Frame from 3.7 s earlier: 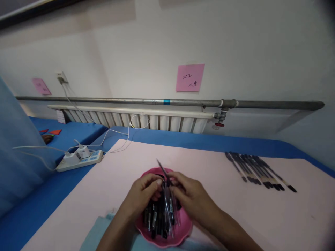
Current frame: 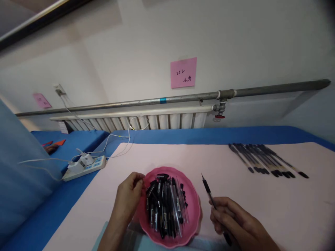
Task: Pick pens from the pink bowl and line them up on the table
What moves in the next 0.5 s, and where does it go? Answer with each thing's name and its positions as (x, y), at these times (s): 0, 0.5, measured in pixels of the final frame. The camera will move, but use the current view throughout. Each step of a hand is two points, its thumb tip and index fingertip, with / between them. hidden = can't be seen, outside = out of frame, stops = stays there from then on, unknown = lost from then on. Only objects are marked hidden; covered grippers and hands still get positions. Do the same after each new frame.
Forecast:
left hand: (142, 180)/(145, 178) (155, 204)/(162, 202)

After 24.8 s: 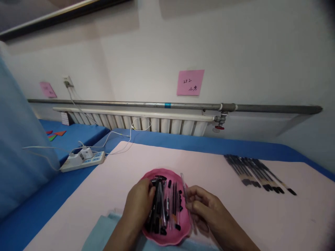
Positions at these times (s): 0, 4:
clear-barreled gel pen: (188, 202) (219, 220)
left hand: (154, 187)/(155, 191) (162, 181)/(165, 184)
right hand: (189, 204)/(186, 200) (221, 221)/(216, 227)

